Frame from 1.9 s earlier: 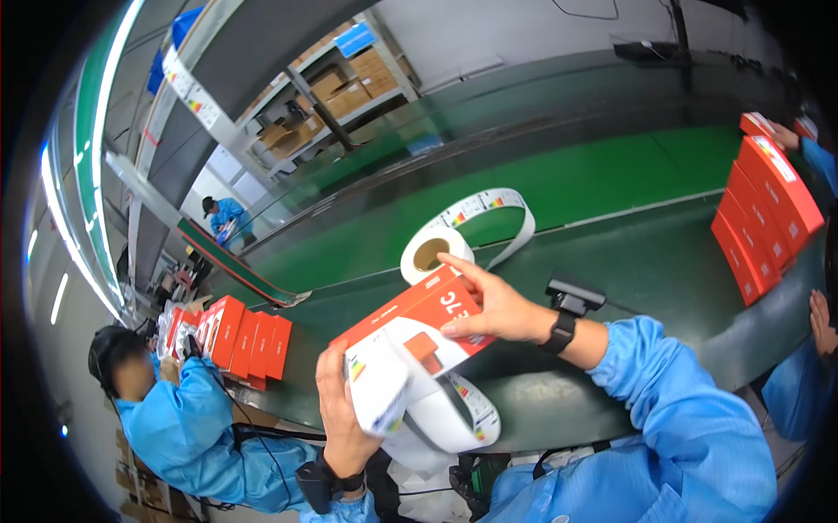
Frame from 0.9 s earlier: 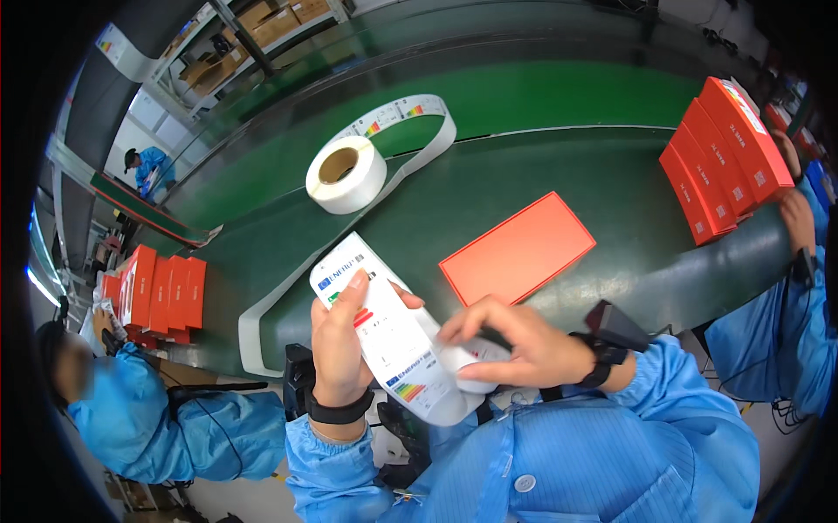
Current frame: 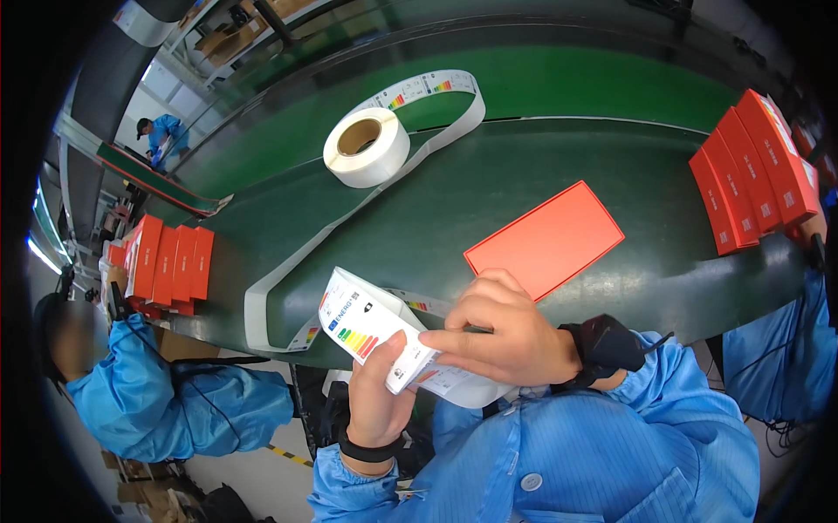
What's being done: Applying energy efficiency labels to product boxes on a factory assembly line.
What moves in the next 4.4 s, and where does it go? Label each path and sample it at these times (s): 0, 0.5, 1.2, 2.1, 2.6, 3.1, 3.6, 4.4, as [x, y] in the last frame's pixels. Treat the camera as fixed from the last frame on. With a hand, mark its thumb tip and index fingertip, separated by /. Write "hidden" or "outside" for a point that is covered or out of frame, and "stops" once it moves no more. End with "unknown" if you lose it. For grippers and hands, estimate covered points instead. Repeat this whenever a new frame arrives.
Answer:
red phone box: [545, 243] [545, 243] [545, 243] [545, 243] [545, 243] [545, 243] [560, 231] [688, 196]
long strip of energy labels: [386, 337] [289, 342] [381, 279] [399, 276] [402, 271] [403, 269] [400, 268] [233, 422]
energy label sticker: [371, 329] [626, 226] [498, 262] [502, 258] [504, 257] [499, 267] [523, 251] [689, 158]
left hand: [393, 337]/[402, 310] [250, 309]/[270, 285] [480, 320]/[468, 313] [503, 319]/[489, 304] [500, 311]/[490, 302] [496, 302]/[487, 298] [490, 305]/[476, 291] [218, 473]/[184, 410]
right hand: [449, 362]/[426, 340] [612, 229]/[602, 195] [505, 260]/[444, 218] [510, 259]/[450, 217] [510, 260]/[450, 219] [509, 267]/[450, 235] [510, 326]/[475, 270] [682, 191]/[700, 160]

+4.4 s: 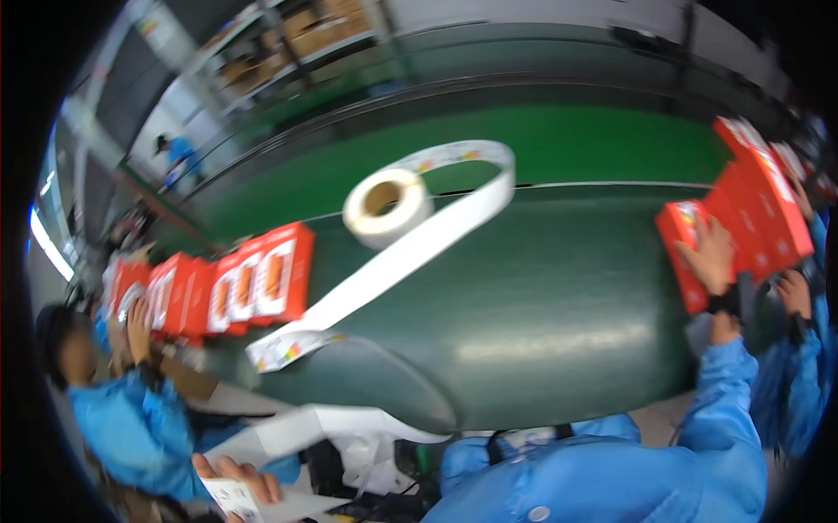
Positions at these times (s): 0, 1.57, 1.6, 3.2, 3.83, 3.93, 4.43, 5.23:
long strip of energy labels: [255, 471] [261, 406] [260, 407] [473, 469] [347, 420] [387, 423] [365, 417] [432, 298]
red phone box: [281, 273] [278, 276] [278, 277] [549, 255] stops
red phone box: [247, 286] [238, 285] [235, 284] [564, 316] [572, 321] stops
red phone box: [224, 295] [205, 298] [202, 296] [558, 386] [484, 407] [477, 405] [464, 438] [548, 376]
left hand: [240, 517]/[205, 455] [201, 316]/[194, 314] [198, 314]/[190, 311] [540, 440]/[556, 422] [345, 405]/[345, 381] [371, 406]/[373, 384] [366, 404]/[382, 396] [460, 297]/[456, 272]
right hand: [683, 246]/[701, 213] [282, 278]/[284, 285] [284, 275]/[285, 283] [544, 231]/[524, 226] [537, 438]/[495, 378] [524, 462]/[478, 399] [513, 473]/[471, 457] [636, 321]/[646, 271]

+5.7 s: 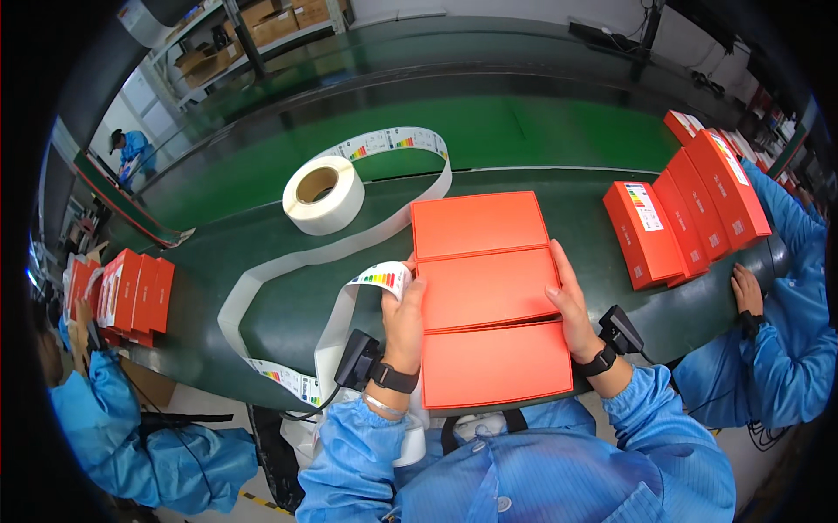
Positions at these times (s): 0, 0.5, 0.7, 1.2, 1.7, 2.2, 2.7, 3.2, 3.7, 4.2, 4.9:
long strip of energy labels: [373, 278] [290, 324] [286, 337] [324, 378] [235, 334] [320, 385] [332, 418] [332, 417] [330, 415] [343, 404] [337, 371]
energy label sticker: hidden [270, 287] [266, 298] [306, 343] [488, 364] [465, 378] [467, 377] [466, 376] [466, 377] [459, 381] [466, 375]
left hand: [421, 277]/[418, 260] [301, 303]/[319, 291] [279, 310]/[305, 303] [310, 352]/[339, 339] [182, 288]/[204, 262] [392, 409]/[395, 406] [409, 421]/[413, 426] [410, 420]/[411, 426] [407, 420]/[411, 423] [412, 412]/[426, 399] [396, 409]/[406, 395]
right hand: [547, 292]/[554, 241] [503, 271]/[481, 240] [371, 372]/[338, 335] [368, 379]/[345, 358] [490, 342]/[457, 297] [466, 359]/[410, 316] [462, 360]/[415, 303] [461, 360]/[414, 303] [461, 359]/[414, 305] [459, 366]/[410, 323] [501, 426]/[475, 366]

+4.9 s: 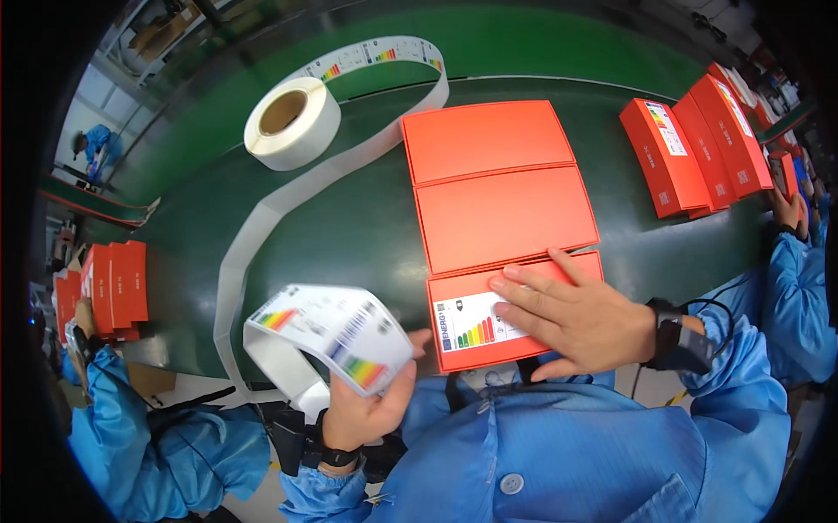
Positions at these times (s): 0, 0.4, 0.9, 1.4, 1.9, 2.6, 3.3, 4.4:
long strip of energy labels: [330, 333] [320, 327] [306, 324] [315, 334] [317, 261] [366, 324] [368, 329] [374, 326]
energy label sticker: hidden hidden hidden [367, 349] [511, 161] [479, 227] [477, 227] [460, 236]
left hand: [405, 369]/[416, 351] [394, 355]/[394, 305] [368, 343]/[375, 281] [305, 313]/[354, 271] [319, 236]/[346, 222] [408, 316]/[434, 302] stops
right hand: [529, 379]/[495, 309] [400, 344]/[359, 293] [376, 330]/[333, 281] [378, 321]/[350, 302] [584, 108]/[550, 27] [462, 206]/[404, 171] [461, 206]/[402, 165] [473, 219]/[423, 189]

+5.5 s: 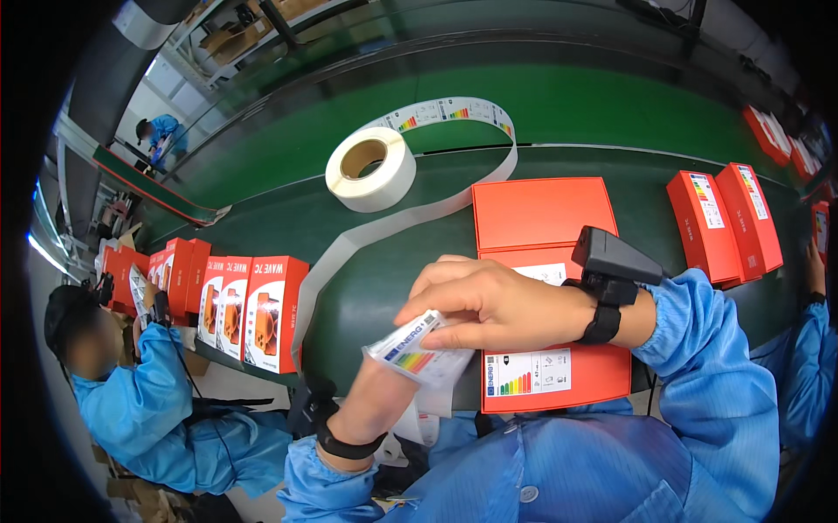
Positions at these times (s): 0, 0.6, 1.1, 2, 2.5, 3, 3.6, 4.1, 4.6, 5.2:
long strip of energy labels: [416, 350] [363, 234] [408, 241] [435, 281] [437, 280] [437, 282] [440, 280] [432, 286] [208, 415] [257, 374]
red phone box: [275, 314] [275, 314] [275, 314] [275, 314] [275, 314] [275, 314] [275, 314] [275, 314] [275, 314] [296, 306]
energy label sticker: [416, 346] [536, 137] [514, 208] [514, 211] [514, 210] [514, 212] [504, 220] [517, 213] stops
left hand: [423, 365]/[445, 317] [326, 211]/[346, 181] [465, 253]/[461, 237] [473, 286]/[481, 262] [472, 286]/[480, 262] [468, 285]/[479, 267] [473, 288]/[482, 265] [472, 301]/[476, 268] [189, 379]/[187, 373] [213, 316]/[215, 319]
right hand: [431, 349]/[404, 321] [580, 133]/[553, 79] [508, 200]/[467, 157] [507, 203]/[463, 161] [507, 201]/[462, 160] [507, 200]/[466, 167] [525, 210]/[489, 171] [544, 183]/[523, 145] [297, 292]/[309, 303] [289, 292]/[319, 310]

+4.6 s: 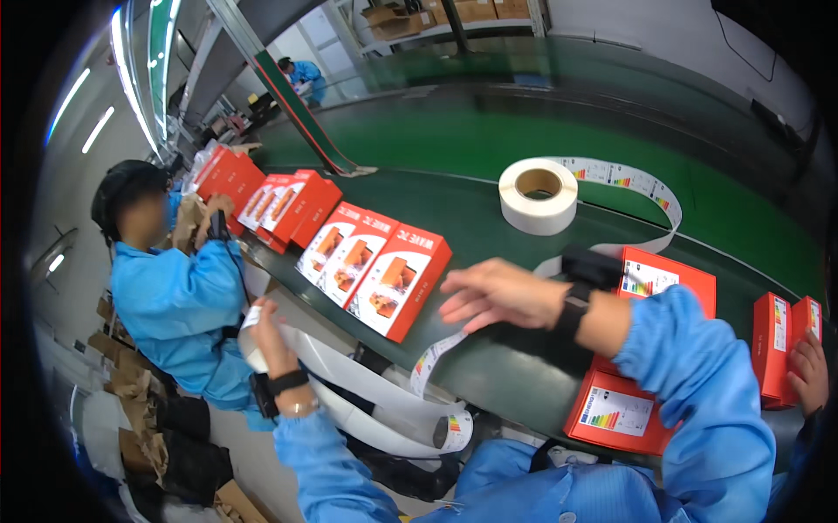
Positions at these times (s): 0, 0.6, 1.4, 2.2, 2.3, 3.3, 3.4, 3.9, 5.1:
long strip of energy labels: [268, 343] [328, 329] [260, 359] [524, 457] [524, 456] [575, 309] [572, 312] [559, 356] [552, 397]
red phone box: [398, 280] [405, 287] [593, 165] [686, 265] [687, 265] [681, 279] [678, 279] [697, 276] [697, 276]
red phone box: [356, 258] [361, 266] [521, 177] [670, 340] [670, 341] [669, 348] [667, 350] [694, 340] [694, 340]
red phone box: [327, 243] [334, 252] [415, 135] [645, 416] [644, 416] [636, 430] [635, 432] [657, 427] [657, 427]
left hand: [269, 301]/[268, 295] [313, 260]/[311, 263] [340, 298]/[276, 230] [580, 449]/[612, 446] [578, 450]/[609, 447] [613, 295]/[621, 285] [612, 300]/[620, 288] [593, 368]/[602, 323] [575, 419]/[591, 386]
right hand: [453, 273]/[448, 288] [423, 272]/[432, 300] [674, 115]/[576, 126] [726, 200]/[686, 218] [723, 201]/[684, 220] [728, 342]/[710, 314] [724, 344]/[712, 313] [683, 354]/[676, 319] [595, 393]/[572, 365]

